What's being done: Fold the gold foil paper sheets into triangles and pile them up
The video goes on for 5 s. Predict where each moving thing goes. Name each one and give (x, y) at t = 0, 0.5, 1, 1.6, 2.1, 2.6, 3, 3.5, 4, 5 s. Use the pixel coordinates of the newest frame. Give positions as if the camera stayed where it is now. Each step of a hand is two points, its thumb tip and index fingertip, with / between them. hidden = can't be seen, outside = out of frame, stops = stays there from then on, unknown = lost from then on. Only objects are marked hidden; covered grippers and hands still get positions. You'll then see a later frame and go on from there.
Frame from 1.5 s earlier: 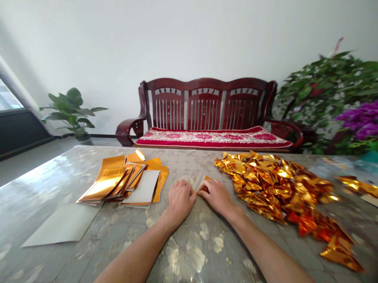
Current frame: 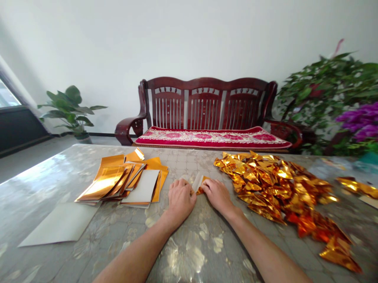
small folded gold foil paper: (198, 186) (199, 186) (200, 187) (202, 191) (202, 194) (203, 197) (200, 204) stops
left hand: (192, 192)/(191, 194) (192, 192)/(191, 193) (196, 196)/(201, 193) (204, 203)/(203, 206) (205, 208)/(203, 207) (207, 210)/(204, 207) (196, 195)/(194, 186) (193, 190)/(195, 193) (192, 190)/(193, 197) (191, 190)/(192, 196)
right hand: (202, 186)/(203, 189) (201, 188)/(204, 189) (204, 187)/(204, 187) (208, 190)/(207, 193) (204, 190)/(205, 188) (203, 191)/(203, 187) (204, 191)/(202, 192) (202, 190)/(201, 192) stops

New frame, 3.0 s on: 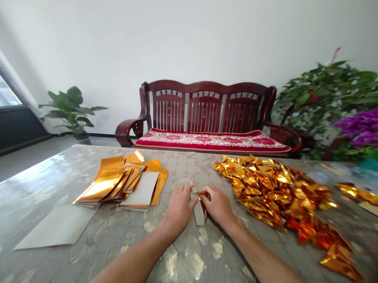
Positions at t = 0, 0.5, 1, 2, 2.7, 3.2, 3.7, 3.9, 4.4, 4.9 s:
small folded gold foil paper: (200, 208) (199, 208) (199, 209) (199, 209) (199, 210) (199, 208) (200, 197) (198, 196) (197, 194) (197, 193)
left hand: (196, 198)/(193, 189) (193, 194)/(195, 197) (192, 193)/(192, 201) (191, 193)/(191, 199) (192, 193)/(191, 201) (192, 193)/(193, 195) (200, 211)/(202, 209) (189, 199)/(193, 200) (193, 206)/(195, 202) (195, 201)/(195, 201)
right hand: (204, 194)/(202, 196) (202, 194)/(200, 196) (201, 194)/(198, 196) (201, 195)/(198, 197) (200, 196)/(198, 198) (200, 196)/(198, 198) (207, 195)/(200, 190) (206, 196)/(200, 194) (204, 200)/(198, 198) (210, 200)/(205, 200)

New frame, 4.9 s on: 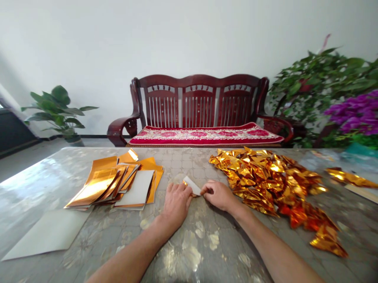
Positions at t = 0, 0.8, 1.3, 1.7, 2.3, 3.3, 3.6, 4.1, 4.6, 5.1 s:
left hand: (191, 196)/(191, 196) (196, 196)/(193, 199) (193, 192)/(191, 199) (192, 191)/(189, 197) (190, 191)/(189, 196) (187, 192)/(188, 193) (183, 192)/(188, 193) (186, 195)/(188, 197) stops
right hand: (206, 194)/(201, 194) (204, 194)/(203, 195) (203, 194)/(201, 193) (203, 194)/(200, 193) (203, 194)/(198, 194) (204, 197)/(197, 200) (203, 197)/(196, 199) (196, 194)/(196, 197) (195, 193)/(193, 190) (196, 193)/(193, 190)

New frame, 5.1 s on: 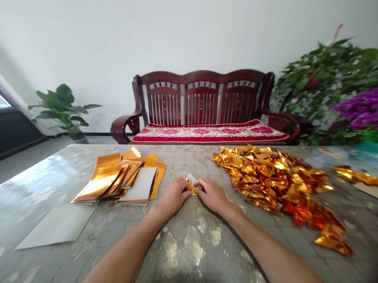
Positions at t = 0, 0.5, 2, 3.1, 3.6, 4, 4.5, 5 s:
small folded gold foil paper: (191, 185) (190, 185) (195, 188) (196, 193) (197, 194) stops
left hand: (190, 192)/(190, 194) (191, 191)/(191, 186) (187, 188)/(189, 187) (188, 191)/(188, 191) (189, 190)/(188, 193) (189, 194)/(188, 197) (191, 200)/(190, 201) (189, 198)/(195, 189)
right hand: (199, 189)/(195, 187) (197, 189)/(195, 186) (203, 187)/(199, 182) (204, 190)/(203, 189) (204, 189)/(204, 192) (205, 190)/(202, 193) (205, 191)/(205, 195) (202, 192)/(199, 192)

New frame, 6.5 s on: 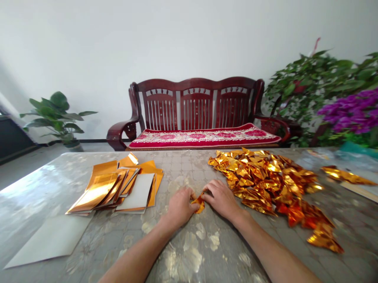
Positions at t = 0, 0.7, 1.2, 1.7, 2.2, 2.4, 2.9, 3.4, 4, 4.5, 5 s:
small folded gold foil paper: (198, 202) (196, 196) (196, 198) (195, 196) (196, 193) (195, 191) (200, 193) (198, 196) (197, 197) (196, 190) (195, 188)
left hand: (196, 203)/(194, 201) (194, 192)/(198, 197) (196, 193)/(198, 196) (192, 188)/(194, 191) (190, 186)/(190, 187) (190, 186)/(193, 188) (191, 183)/(191, 186) (194, 188)/(193, 192) (193, 191)/(193, 193) (187, 183)/(185, 187) (187, 184)/(183, 186)
right hand: (203, 195)/(205, 193) (202, 191)/(199, 190) (201, 191)/(200, 194) (203, 190)/(200, 191) (192, 197)/(192, 188) (194, 194)/(194, 188) (200, 189)/(197, 189) (197, 192)/(196, 190) (197, 192)/(196, 188) (201, 189)/(202, 178) (204, 185)/(202, 181)

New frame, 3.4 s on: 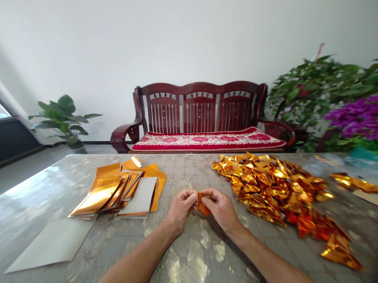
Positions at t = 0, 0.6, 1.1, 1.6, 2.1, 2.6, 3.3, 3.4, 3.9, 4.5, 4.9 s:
small folded gold foil paper: (203, 202) (201, 203) (201, 195) (199, 193) (200, 194) (199, 194) (202, 197) (202, 197) (201, 199) stops
left hand: (199, 194)/(197, 198) (197, 196)/(197, 199) (191, 188)/(189, 193) (191, 189)/(187, 191) (192, 194)/(190, 195) (192, 191)/(187, 192) (195, 195)/(191, 197) (195, 195)/(191, 194) (190, 198)/(193, 198) (193, 201)/(197, 203) (193, 199)/(198, 201)
right hand: (202, 198)/(201, 196) (202, 198)/(200, 194) (206, 195)/(206, 183) (209, 191)/(206, 186) (210, 191)/(207, 188) (212, 192)/(205, 189) (211, 192)/(212, 191) (211, 193)/(211, 192) (211, 197)/(207, 196) (211, 200)/(208, 201) (209, 198)/(207, 201)

